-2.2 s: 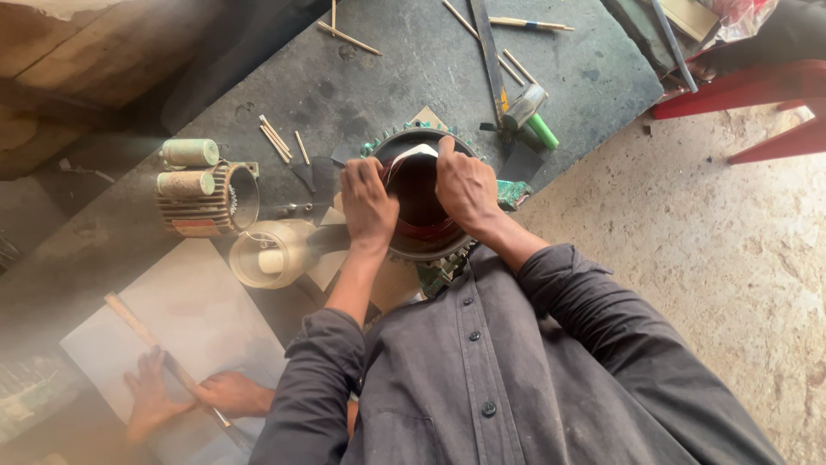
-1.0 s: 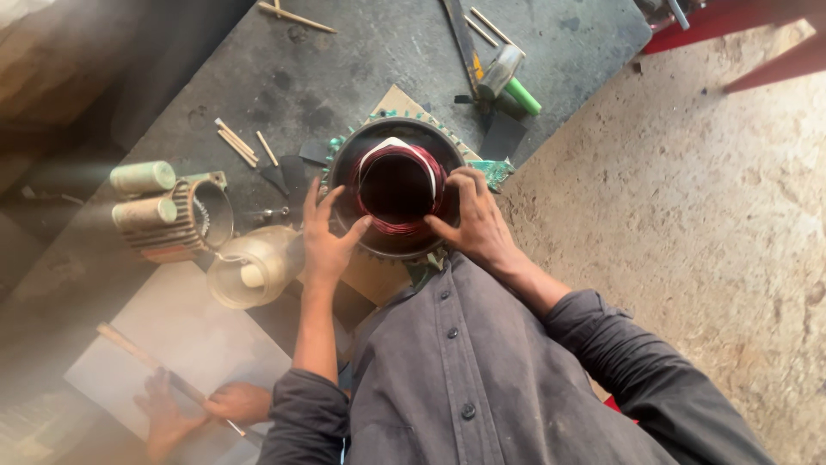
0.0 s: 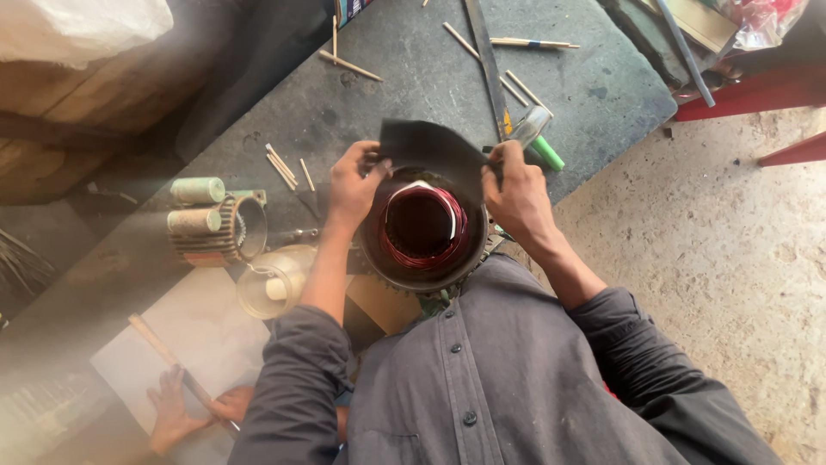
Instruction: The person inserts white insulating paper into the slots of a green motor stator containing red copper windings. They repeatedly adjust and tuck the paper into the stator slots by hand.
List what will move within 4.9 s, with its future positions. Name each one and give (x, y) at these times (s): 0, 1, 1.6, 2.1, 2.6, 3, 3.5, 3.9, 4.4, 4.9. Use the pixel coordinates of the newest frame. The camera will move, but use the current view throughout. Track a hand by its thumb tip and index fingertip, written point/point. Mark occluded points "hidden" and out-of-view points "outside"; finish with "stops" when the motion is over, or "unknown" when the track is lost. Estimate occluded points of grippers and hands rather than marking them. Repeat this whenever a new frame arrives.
black insulating paper strip: (432, 146) (439, 174) (426, 172) (421, 168) (412, 171) (411, 176) (405, 185) (398, 192) (388, 204) (409, 183)
left hand: (393, 156)/(387, 142) (417, 154)/(430, 140) (400, 155)/(402, 155) (384, 173)/(394, 161) (391, 178)/(400, 169) (387, 191)/(398, 179) (392, 194)/(392, 180) (383, 204)/(386, 195) (378, 215)/(380, 198) (392, 184)/(394, 189)
right hand: (484, 170)/(493, 161) (462, 230)/(462, 223) (456, 216)/(467, 222) (458, 197)/(466, 205) (434, 170)/(425, 166) (436, 171)/(416, 167) (402, 181)/(387, 179) (407, 181)/(390, 187) (403, 183)/(387, 192) (430, 170)/(433, 173)

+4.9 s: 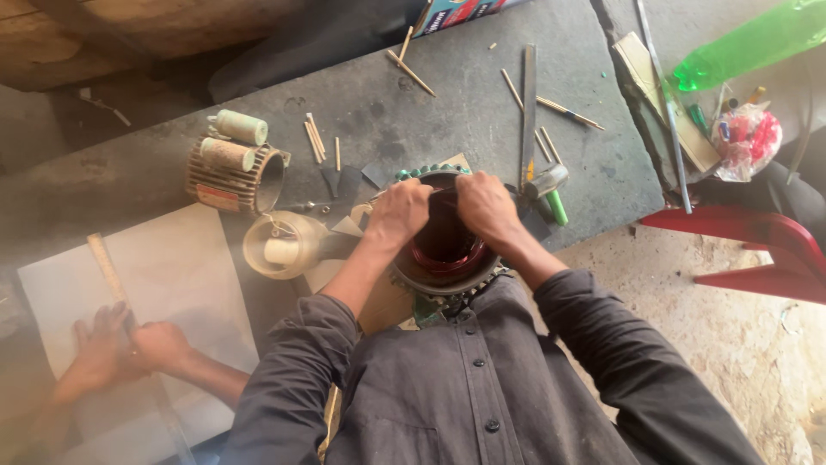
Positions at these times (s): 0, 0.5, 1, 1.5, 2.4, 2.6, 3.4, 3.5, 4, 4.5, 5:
black insulating paper strip: (443, 194) (452, 197) (447, 204) (447, 205) (449, 205) (447, 207) (443, 209) (443, 210) (443, 214) (449, 212) (453, 209)
left hand: (429, 189)/(428, 194) (440, 183)/(438, 189) (431, 191)/(432, 194) (420, 205)/(434, 192) (420, 199)/(419, 205) (416, 201)/(415, 207) (409, 212)/(405, 216) (410, 214)/(404, 220) (408, 215)/(402, 223) (408, 220)/(400, 224) (428, 203)/(426, 207)
right hand: (465, 189)/(464, 192) (464, 193)/(463, 191) (469, 197)/(464, 193) (475, 211)/(467, 186) (476, 223)/(474, 223) (472, 225)/(469, 223) (469, 230)/(468, 223) (468, 232)/(467, 222) (469, 234)/(467, 225) (478, 226)/(472, 223) (478, 219)/(479, 220)

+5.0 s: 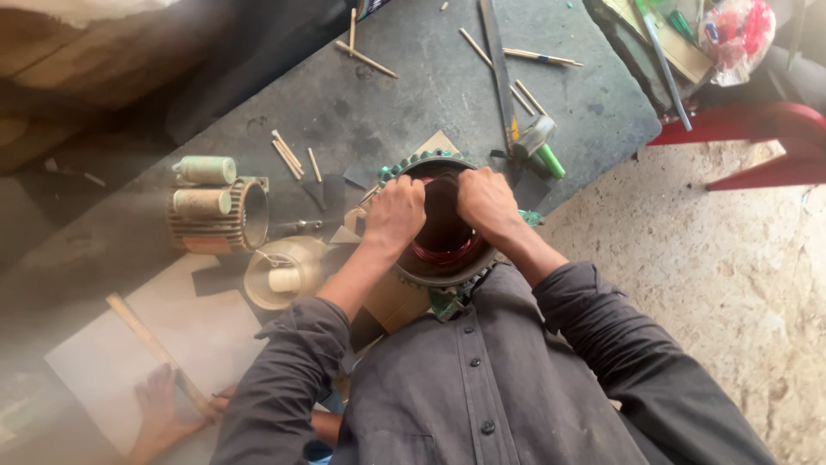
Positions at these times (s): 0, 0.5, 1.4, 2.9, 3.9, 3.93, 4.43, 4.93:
white insulating paper strip: hidden hidden hidden (435, 233) (321, 194) (329, 194) (333, 188) (333, 188)
black insulating paper strip: (441, 190) (453, 192) (445, 179) hidden (460, 203) (460, 203) (448, 200) (456, 196)
left hand: (415, 190)/(414, 195) (428, 186)/(424, 194) (444, 207)/(446, 205) (445, 267)/(430, 280) (357, 202)/(334, 219) (358, 203)/(333, 216) (418, 194)/(422, 187) (425, 205)/(425, 184)
right hand: (470, 194)/(471, 193) (472, 192)/(473, 195) (468, 177)/(467, 175) (467, 194)/(477, 200) (482, 205)/(476, 190) (481, 214)/(474, 192) (465, 224)/(463, 217) (474, 241)/(480, 218)

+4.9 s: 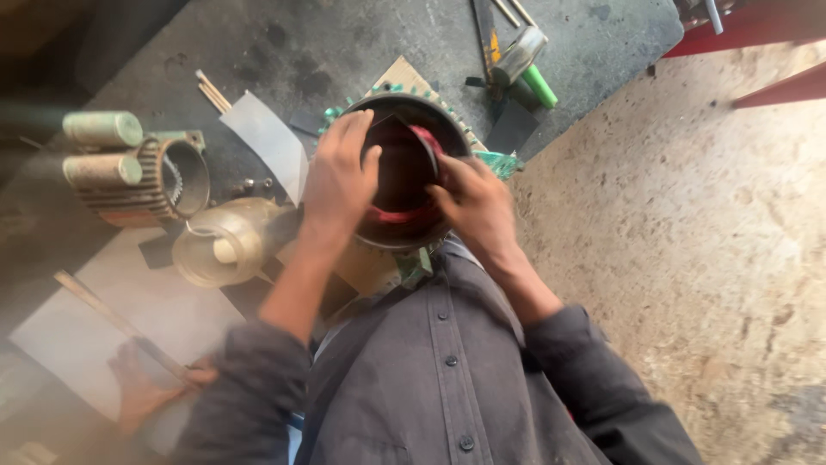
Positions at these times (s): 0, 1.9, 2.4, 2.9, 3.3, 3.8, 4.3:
black insulating paper strip: (410, 136) (476, 126) (468, 129) (416, 140) (413, 145) (406, 137) (419, 144)
right hand: (438, 189)/(443, 162) (474, 161)/(491, 190) (459, 164)/(463, 162) (443, 206)/(447, 181) (414, 175)/(438, 136) (432, 161)/(428, 154) (479, 213)/(481, 210)

